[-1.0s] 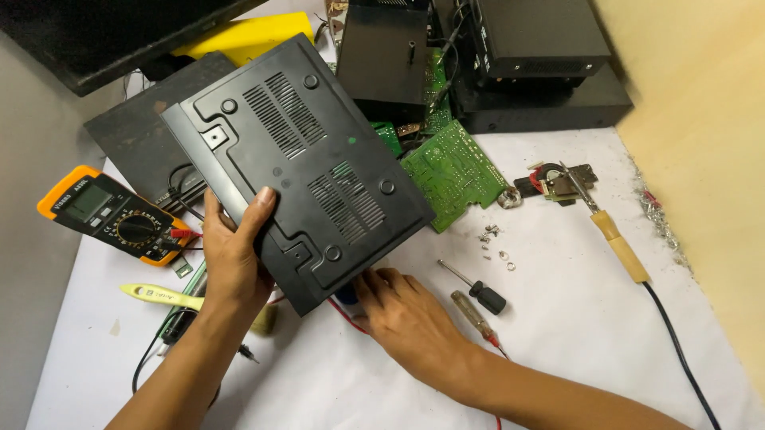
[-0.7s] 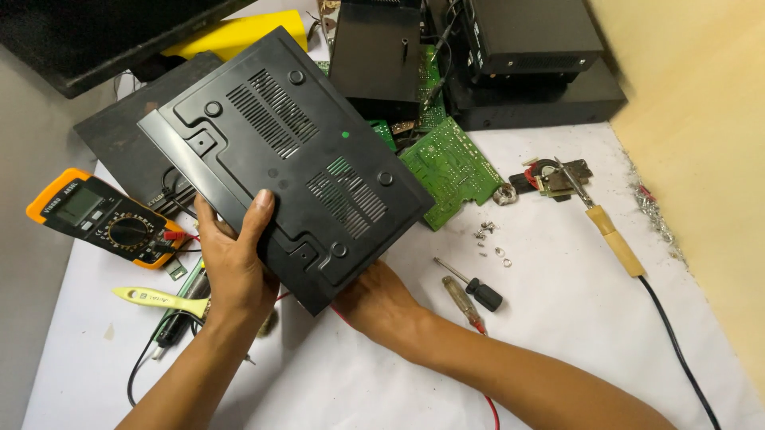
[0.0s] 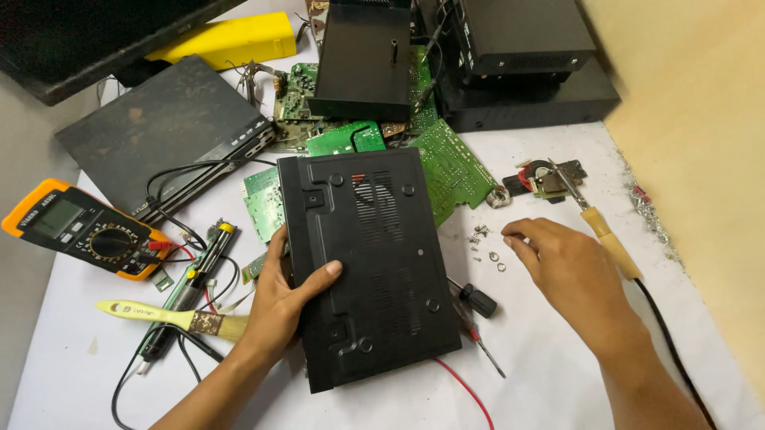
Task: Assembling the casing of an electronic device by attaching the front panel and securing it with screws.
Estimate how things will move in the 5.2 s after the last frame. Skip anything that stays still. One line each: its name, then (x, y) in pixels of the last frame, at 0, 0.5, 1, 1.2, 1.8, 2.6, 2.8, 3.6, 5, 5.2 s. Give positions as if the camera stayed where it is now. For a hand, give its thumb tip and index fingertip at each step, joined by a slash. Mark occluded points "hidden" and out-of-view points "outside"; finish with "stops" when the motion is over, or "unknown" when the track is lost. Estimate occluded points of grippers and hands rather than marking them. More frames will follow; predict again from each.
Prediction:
black vented device casing: (368, 268) (379, 278) (378, 276) (372, 273) (379, 279) (396, 296) (394, 295) (383, 295) (387, 294) (381, 290)
small metal screw: hidden hidden hidden hidden hidden (376, 241) (347, 230) (335, 223) (326, 216) (326, 216)
left hand: (334, 263)/(313, 220) (345, 277)/(319, 226) (345, 277)/(313, 223) (340, 275)/(308, 225) (347, 283)/(313, 230) (362, 296)/(328, 231) (361, 297)/(329, 231) (354, 297)/(327, 228) (353, 290)/(322, 230) (343, 282)/(309, 229)
right hand: (510, 242)/(510, 235) (498, 255)/(496, 250) (496, 252)/(496, 240) (489, 258)/(494, 247) (484, 237)/(480, 230) (386, 246)/(382, 237) (355, 232)/(352, 227) (347, 226)/(342, 218) (357, 207)/(372, 199) (472, 180)/(473, 177)

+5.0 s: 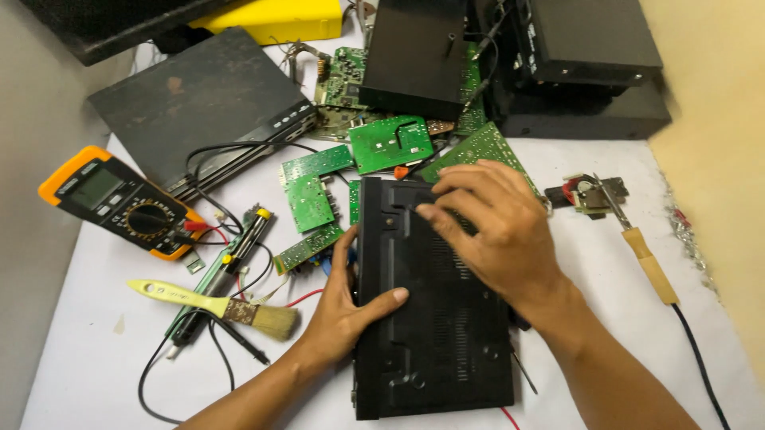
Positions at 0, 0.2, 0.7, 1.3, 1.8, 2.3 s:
right hand: (420, 208)/(434, 200) (533, 189)/(532, 186) (517, 252)/(512, 245) (527, 245)/(518, 233) (516, 249)/(510, 238) (514, 246)/(512, 235)

